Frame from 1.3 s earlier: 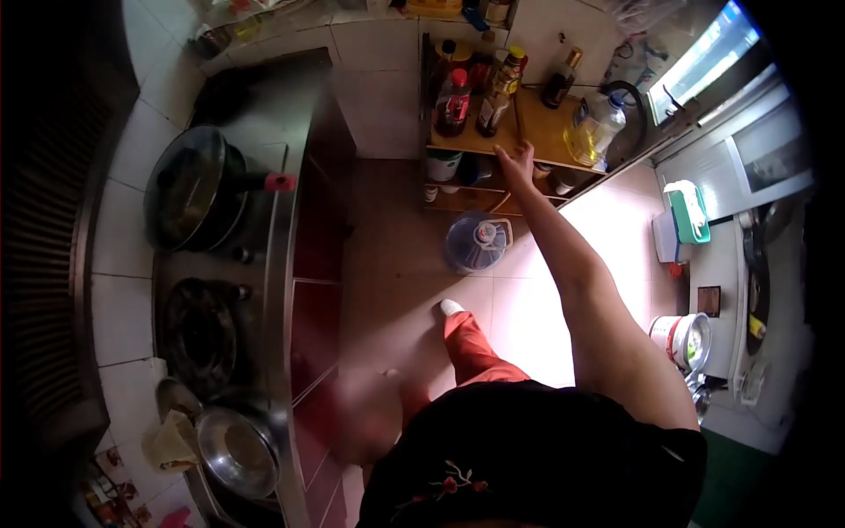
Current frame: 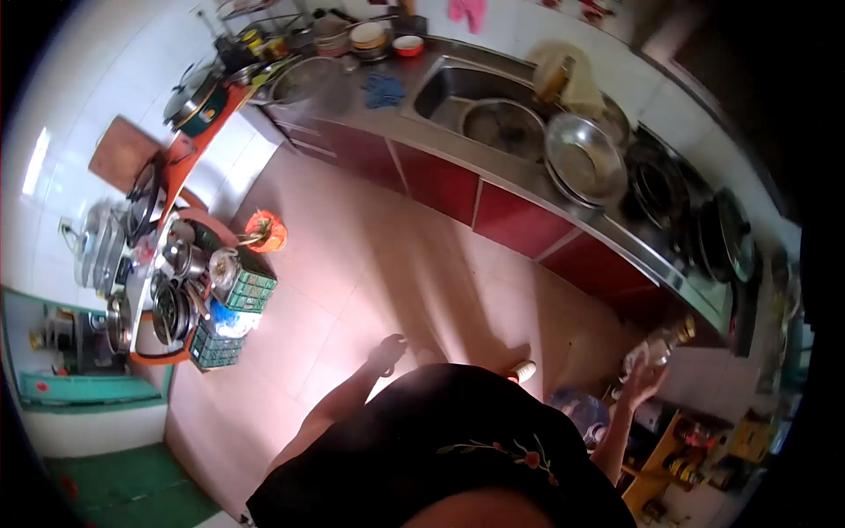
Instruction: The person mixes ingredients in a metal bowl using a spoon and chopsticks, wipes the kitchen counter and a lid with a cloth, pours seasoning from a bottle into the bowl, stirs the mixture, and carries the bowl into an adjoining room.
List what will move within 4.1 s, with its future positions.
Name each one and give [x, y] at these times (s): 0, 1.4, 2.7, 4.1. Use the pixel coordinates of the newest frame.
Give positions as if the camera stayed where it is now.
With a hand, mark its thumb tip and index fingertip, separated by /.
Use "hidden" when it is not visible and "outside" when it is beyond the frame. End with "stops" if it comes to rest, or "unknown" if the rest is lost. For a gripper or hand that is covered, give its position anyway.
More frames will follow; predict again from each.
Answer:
small glass oil bottle with gold cap: [659, 346] [322, 55] [307, 57] [301, 62]
left hand: [405, 349]/[405, 343] [306, 284]/[310, 286] [285, 252]/[289, 256] [285, 253]/[288, 258]
right hand: [644, 357]/[654, 356] [337, 55]/[331, 44] [319, 57]/[312, 46] [313, 59]/[305, 49]

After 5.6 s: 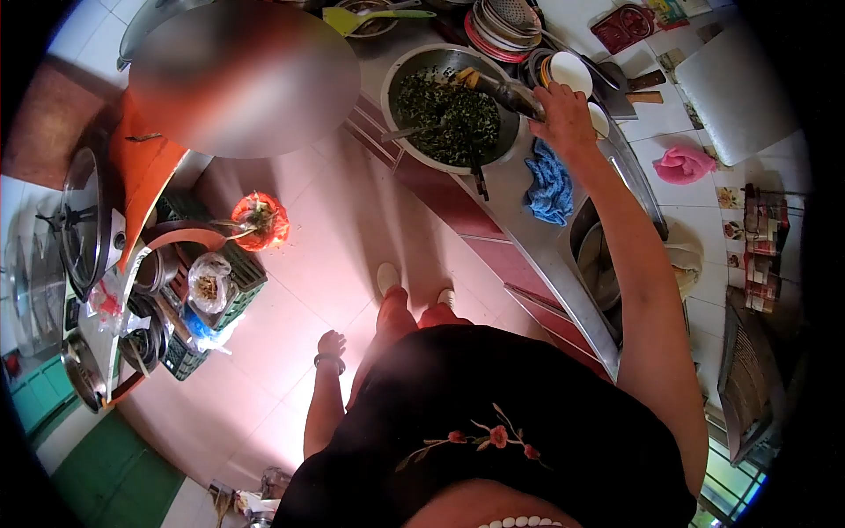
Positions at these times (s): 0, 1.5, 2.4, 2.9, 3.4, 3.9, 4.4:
small glass oil bottle with gold cap: [504, 94] [580, 475] [602, 506] [600, 506] [601, 496] [599, 493] hidden
left hand: [333, 330]/[335, 329] [587, 475]/[616, 458] [600, 502]/[613, 507] [588, 474]/[603, 469] [567, 458]/[579, 445] [501, 439]/[505, 432] [452, 420]/[445, 408]
right hand: [539, 124]/[538, 93] [563, 472]/[579, 466] [583, 495]/[587, 494] [592, 496]/[589, 499] [591, 489]/[589, 494] [559, 467]/[562, 464] [570, 418]/[570, 412]

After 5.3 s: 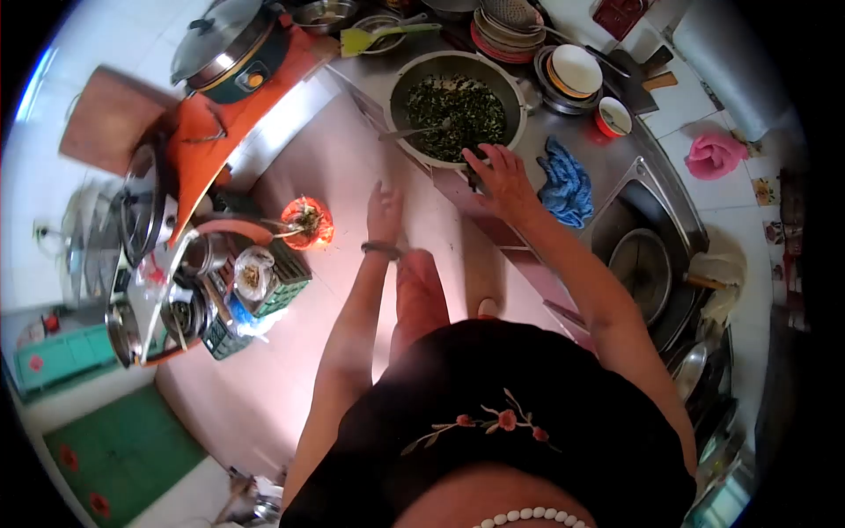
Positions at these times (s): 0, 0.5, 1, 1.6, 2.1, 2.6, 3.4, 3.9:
metal spoon: [415, 131] [406, 108] [400, 65] [406, 75] stops
pair of dark chopsticks: [469, 169] [469, 118] [488, 148] [468, 125] [476, 113] [500, 92] [489, 107] [534, 116]
left hand: [398, 195]/[379, 183] [400, 125]/[386, 123] [378, 89]/[368, 103] [396, 100]/[389, 108] stops
right hand: [480, 193]/[470, 154] [464, 117]/[459, 105] [482, 151]/[475, 136] [470, 123]/[466, 121] [474, 104]/[468, 106] [492, 92]/[486, 95] [482, 98]/[477, 107] [522, 107]/[520, 110]

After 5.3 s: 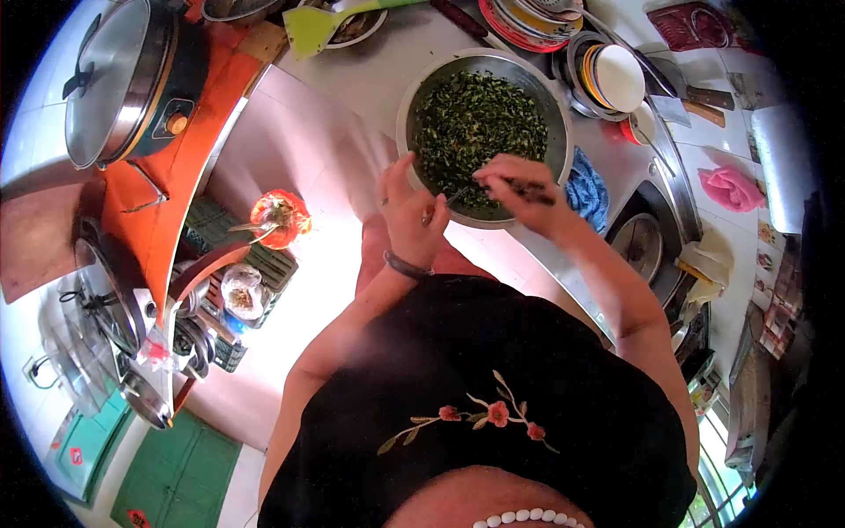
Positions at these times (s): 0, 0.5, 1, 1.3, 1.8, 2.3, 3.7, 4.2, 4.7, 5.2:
large metal bowl of chopped greens: [483, 137] [483, 135] [473, 134] [467, 136] [461, 139] [460, 139] [455, 136] [460, 135] [486, 136] [471, 130]
metal spoon: [440, 201] [448, 182] [440, 168] [435, 168] [427, 168] [426, 169] [428, 170] [429, 171] [427, 104] [439, 86]
pair of dark chopsticks: [515, 187] [490, 210] [551, 200] [562, 167] [487, 163] [537, 188] [586, 124] [569, 153] [565, 171] [530, 211]
left hand: [437, 198]/[428, 205] [427, 176]/[411, 151] [397, 149]/[385, 132] [394, 147]/[382, 128] [388, 146]/[377, 123] [390, 145]/[379, 124] [388, 148]/[376, 129] [398, 150]/[369, 129] [404, 92]/[403, 78] [409, 91]/[405, 63]
right hand: [492, 177]/[484, 176] [486, 197]/[467, 182] [541, 188]/[535, 183] [561, 155]/[554, 158] [458, 168]/[454, 158] [530, 176]/[522, 175] [585, 115]/[580, 115] [569, 144]/[561, 143] [562, 166]/[557, 159] [523, 205]/[520, 196]

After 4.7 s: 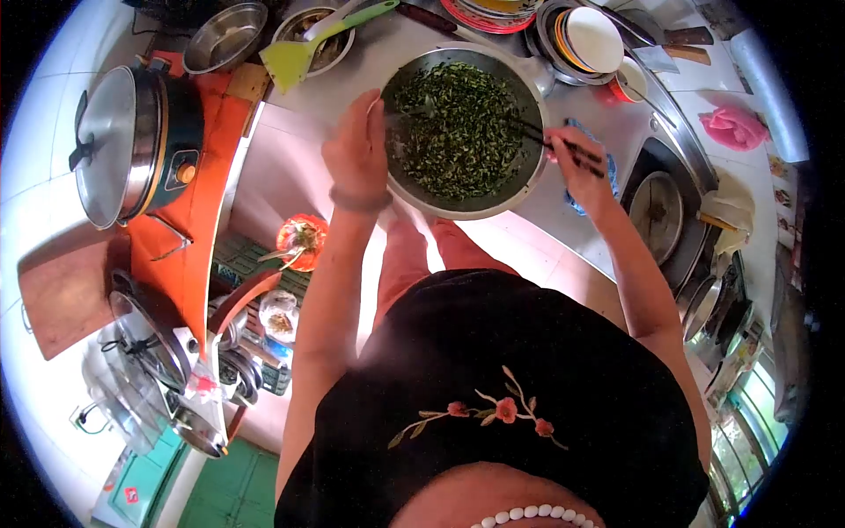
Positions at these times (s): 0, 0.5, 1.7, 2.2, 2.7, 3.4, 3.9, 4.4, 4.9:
large metal bowl of chopped greens: [463, 129] [456, 125] [471, 145] [466, 143] [470, 146] [467, 148] stops
metal spoon: [403, 112] [417, 90] [413, 80] [368, 68] [396, 140] [414, 141] stops
pair of dark chopsticks: [556, 145] [529, 192] [488, 200] [493, 213] [509, 181] [569, 191] [502, 206] [504, 198] [499, 148]
left hand: [379, 106]/[375, 93] [391, 101]/[381, 76] [386, 143]/[384, 97] [373, 131]/[360, 95] [378, 180]/[376, 173] [393, 177]/[389, 172] stops
right hand: [551, 141]/[546, 135] [521, 187]/[516, 180] [477, 191]/[464, 176] [483, 212]/[475, 195] [488, 171]/[480, 165] [560, 172]/[549, 170] [487, 192]/[478, 186] [491, 183]/[479, 180] [484, 139]/[477, 132]

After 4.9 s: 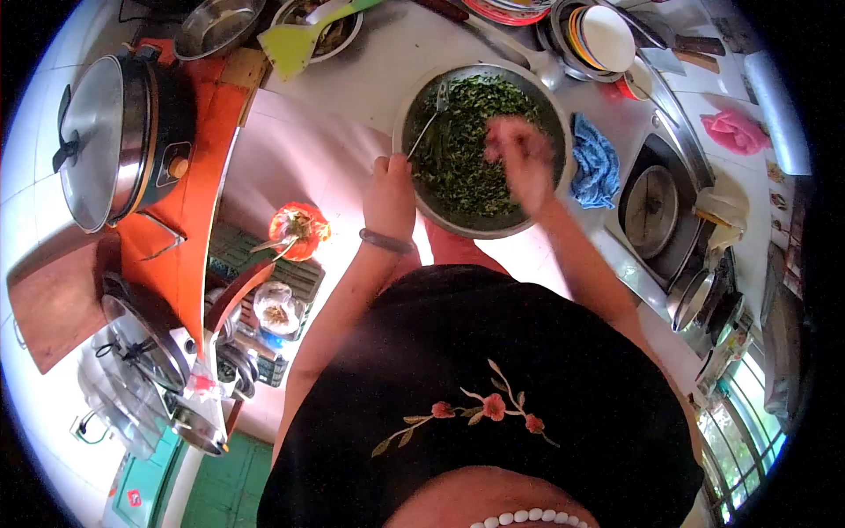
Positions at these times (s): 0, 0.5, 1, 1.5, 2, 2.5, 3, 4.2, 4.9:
metal spoon: [426, 128] [433, 127] [435, 112] [436, 108] [434, 107] [435, 108] [452, 125] [446, 166] [446, 166]
pair of dark chopsticks: [516, 145] [577, 145] [571, 204] [575, 209] [579, 214] [584, 221] [565, 216] [575, 218] [579, 240]
left hand: [407, 167]/[403, 164] [411, 165]/[408, 160] [414, 155]/[410, 149] [415, 152]/[412, 148] [414, 151]/[412, 144] [416, 149]/[412, 144] [432, 162]/[430, 158] [535, 165]/[554, 170] [532, 146]/[537, 151]
right hand: [502, 135]/[493, 127] [569, 128]/[558, 124] [565, 186]/[553, 191] [513, 165]/[508, 154] [508, 146]/[506, 130] [555, 184]/[547, 176] [547, 198]/[545, 186] [585, 210]/[572, 196] [608, 253]/[595, 241]

